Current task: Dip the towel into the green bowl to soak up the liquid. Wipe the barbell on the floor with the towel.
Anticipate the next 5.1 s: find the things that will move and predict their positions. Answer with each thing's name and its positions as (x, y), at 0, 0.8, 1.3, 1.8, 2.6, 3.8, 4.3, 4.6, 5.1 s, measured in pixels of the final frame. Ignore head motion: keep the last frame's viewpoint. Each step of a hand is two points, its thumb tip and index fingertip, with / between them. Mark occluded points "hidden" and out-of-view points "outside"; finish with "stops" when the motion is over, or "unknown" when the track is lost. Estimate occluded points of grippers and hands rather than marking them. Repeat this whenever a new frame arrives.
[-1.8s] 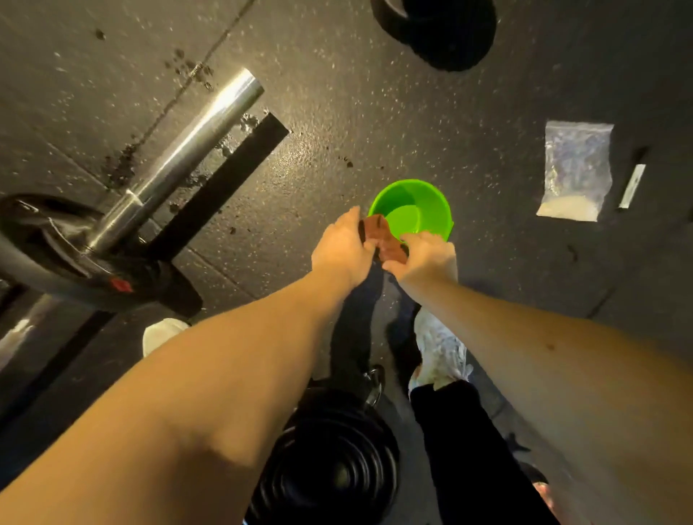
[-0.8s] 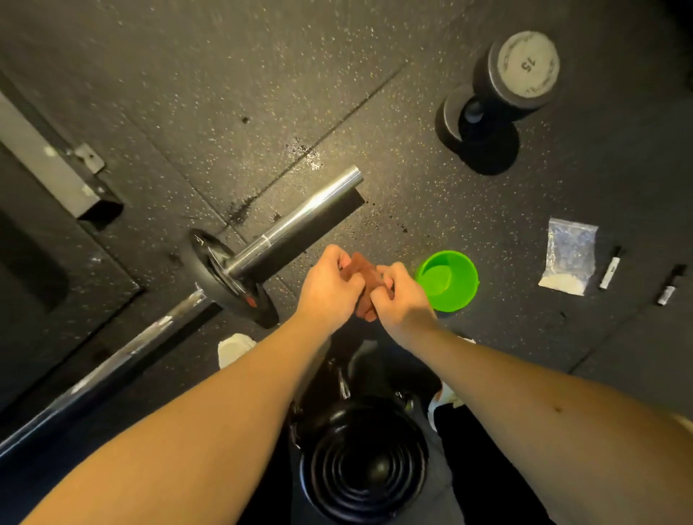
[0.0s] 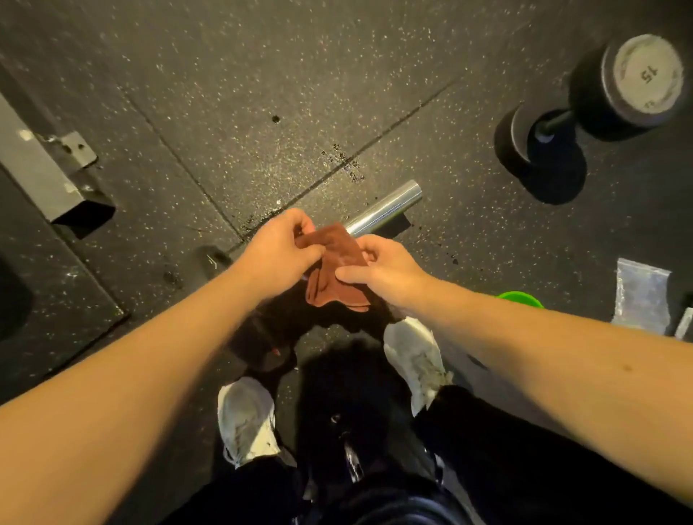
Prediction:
brown towel: (334, 267) (335, 261) (344, 285) (327, 247) (354, 241) (384, 217) (332, 253) (325, 257) (332, 252)
steel barbell with black weight plate: (247, 314) (247, 314) (246, 327) (241, 329) (251, 325) (252, 328) (239, 328) (244, 337) (244, 338)
left hand: (319, 251)/(310, 242) (317, 263)/(316, 258) (292, 277)/(288, 263) (257, 292)/(241, 300) (290, 276)/(281, 273) (287, 276)/(275, 277) (249, 286)/(237, 268) (251, 319)/(211, 277) (243, 320)/(210, 276)
right hand: (339, 276)/(345, 260) (334, 281)/(346, 268) (346, 293)/(355, 276) (344, 266)/(333, 248) (360, 278)/(340, 234) (400, 246)/(382, 198) (350, 278)/(329, 232) (322, 287)/(306, 241) (321, 292)/(307, 246)

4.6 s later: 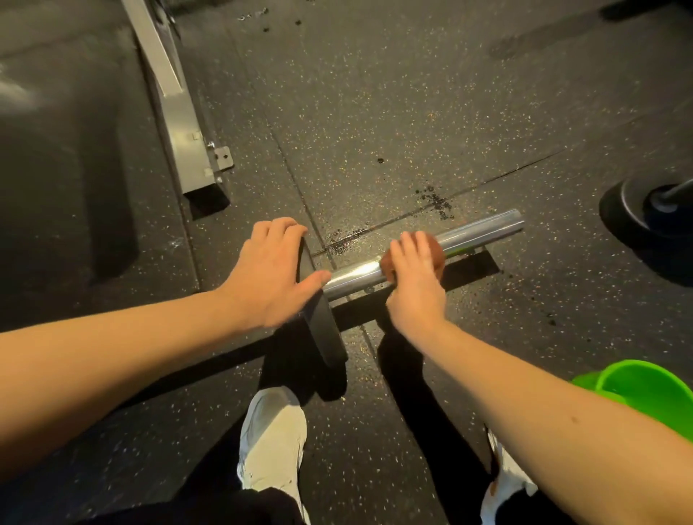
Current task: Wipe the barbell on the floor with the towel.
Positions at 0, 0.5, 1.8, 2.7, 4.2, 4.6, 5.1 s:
brown towel: (410, 257) (419, 252) (416, 227) (421, 229) (446, 242) (482, 229) (391, 270)
steel barbell with black weight plate: (314, 300) (312, 303) (299, 269) (306, 278) (313, 312) (320, 316) (320, 319)
left hand: (332, 271)/(303, 231) (323, 271)/(301, 231) (295, 209)/(290, 198) (306, 233)/(295, 214) (356, 264)/(333, 264) (359, 266)/(341, 263) (359, 266)/(343, 263)
right hand: (399, 292)/(396, 234) (397, 297)/(395, 240) (429, 263)/(405, 207) (404, 267)/(398, 220) (436, 282)/(431, 243) (491, 266)/(478, 213) (419, 298)/(391, 246)

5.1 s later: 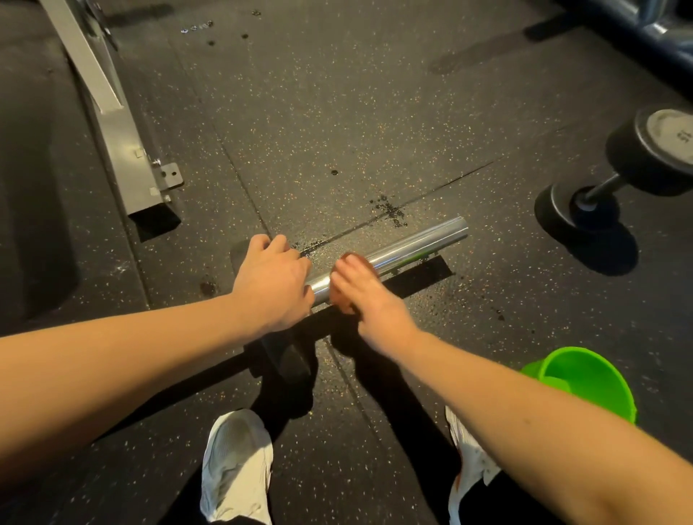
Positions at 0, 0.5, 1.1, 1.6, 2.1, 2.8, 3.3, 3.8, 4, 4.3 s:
brown towel: (348, 281) (326, 292) (334, 294) (328, 287) (372, 238) (355, 218) (345, 218) (339, 226) (339, 227) (303, 247)
steel barbell with black weight plate: (277, 338) (270, 319) (273, 310) (271, 304) (262, 287) (255, 269) (250, 263) (252, 264) stops
left hand: (314, 281)/(300, 278) (254, 273)/(247, 242) (235, 344)/(218, 316) (231, 330)/(214, 323) (224, 311)/(213, 301) (215, 289)/(206, 279) (236, 300)/(213, 258) (240, 294)/(216, 281) (242, 295)/(220, 280) (243, 297)/(223, 281)
right hand: (377, 306)/(346, 258) (336, 324)/(313, 277) (348, 326)/(332, 281) (336, 317)/(318, 278) (373, 275)/(369, 227) (352, 256)/(342, 207) (357, 249)/(340, 205) (347, 254)/(339, 213) (345, 253)/(337, 215) (312, 279)/(291, 238)

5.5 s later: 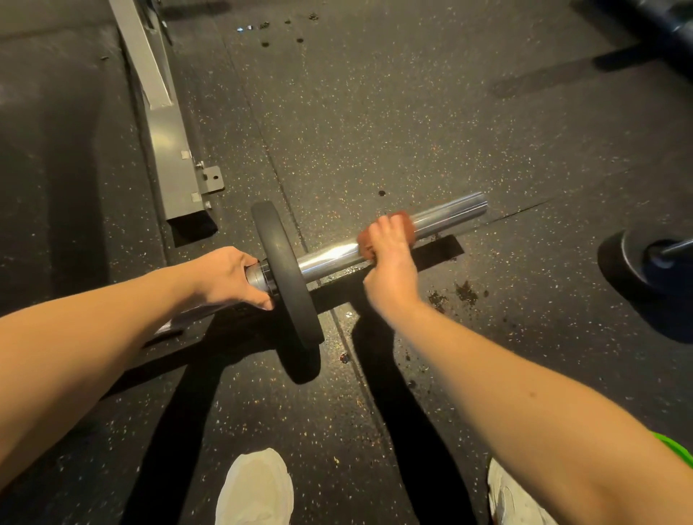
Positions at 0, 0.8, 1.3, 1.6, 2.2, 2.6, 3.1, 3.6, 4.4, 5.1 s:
brown towel: (384, 234) (428, 213) (368, 247) (371, 250) (373, 227) (385, 227) (342, 237) (327, 231) (376, 182) (397, 209)
steel barbell with black weight plate: (286, 273) (285, 270) (287, 271) (284, 289) (284, 289) (284, 289) (288, 271) (284, 261) (271, 236) (284, 267)
left hand: (272, 305)/(260, 290) (271, 304)/(263, 287) (262, 291)/(245, 242) (296, 241)/(290, 185) (359, 217)/(341, 229) (337, 213)/(332, 193) (272, 296)/(257, 265) (268, 274)/(255, 246) (253, 244)/(238, 254) (270, 283)/(254, 265)
right hand: (381, 273)/(368, 246) (425, 245)/(420, 212) (389, 271)/(363, 244) (379, 241)/(371, 210) (395, 215)/(402, 205) (381, 217)/(392, 205) (357, 271)/(348, 237) (330, 271)/(316, 240) (372, 211)/(358, 195) (374, 242)/(362, 220)

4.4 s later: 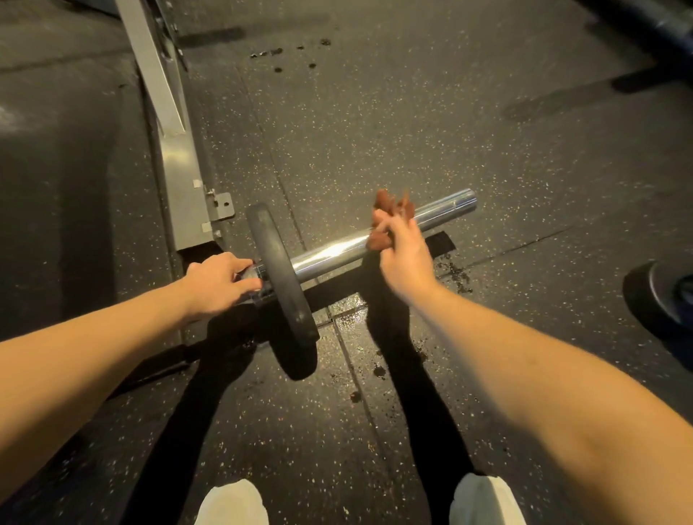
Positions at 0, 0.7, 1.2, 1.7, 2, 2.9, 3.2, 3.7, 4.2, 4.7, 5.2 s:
brown towel: (390, 218) (412, 245) (456, 259) (402, 326) (454, 339) (381, 364) (525, 310) (422, 351) (533, 309) (504, 310) (368, 348)
steel barbell with black weight plate: (281, 272) (294, 304) (304, 328) (318, 372) (325, 398) (325, 396) (324, 399) (324, 399) (320, 384) (317, 370) (312, 353)
left hand: (262, 281)/(247, 291) (279, 324)/(263, 302) (282, 339)/(273, 318) (296, 408)/(281, 358) (309, 439)/(288, 396) (309, 440)/(292, 394) (310, 443)/(295, 393) (309, 443)/(296, 398) (305, 419)/(290, 378) (301, 401)/(285, 362) (294, 374)/(281, 334)
right hand: (385, 247)/(372, 231) (388, 280)/(376, 257) (445, 281)/(437, 270) (411, 349)/(401, 333) (427, 347)/(426, 342) (394, 372)/(386, 358) (509, 312)/(512, 309) (416, 364)/(412, 349) (494, 325)/(513, 292) (489, 310)/(515, 310) (368, 335)/(364, 333)

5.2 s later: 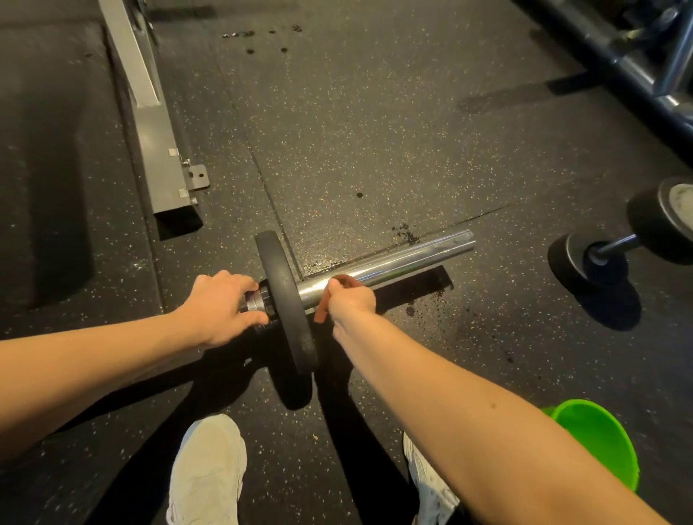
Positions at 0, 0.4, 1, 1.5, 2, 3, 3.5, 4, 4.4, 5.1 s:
brown towel: (335, 293) (398, 270) (401, 246) (341, 260) (440, 235) (316, 277) (359, 341) (351, 350) (339, 361) (323, 405)
left hand: (270, 313)/(257, 283) (269, 313)/(256, 284) (270, 307)/(256, 284) (268, 306)/(255, 285) (270, 310)/(257, 289) (271, 315)/(258, 297) (271, 314)/(258, 299) (271, 319)/(256, 303) (271, 335)/(260, 303) (270, 331)/(261, 295)
right hand: (334, 282)/(331, 281) (362, 280)/(392, 258) (394, 302)/(385, 251) (366, 291)/(338, 257) (424, 269)/(422, 231) (323, 307)/(296, 280) (336, 310)/(339, 319) (278, 337)/(311, 318) (268, 333)/(303, 331) (291, 379)/(303, 357)

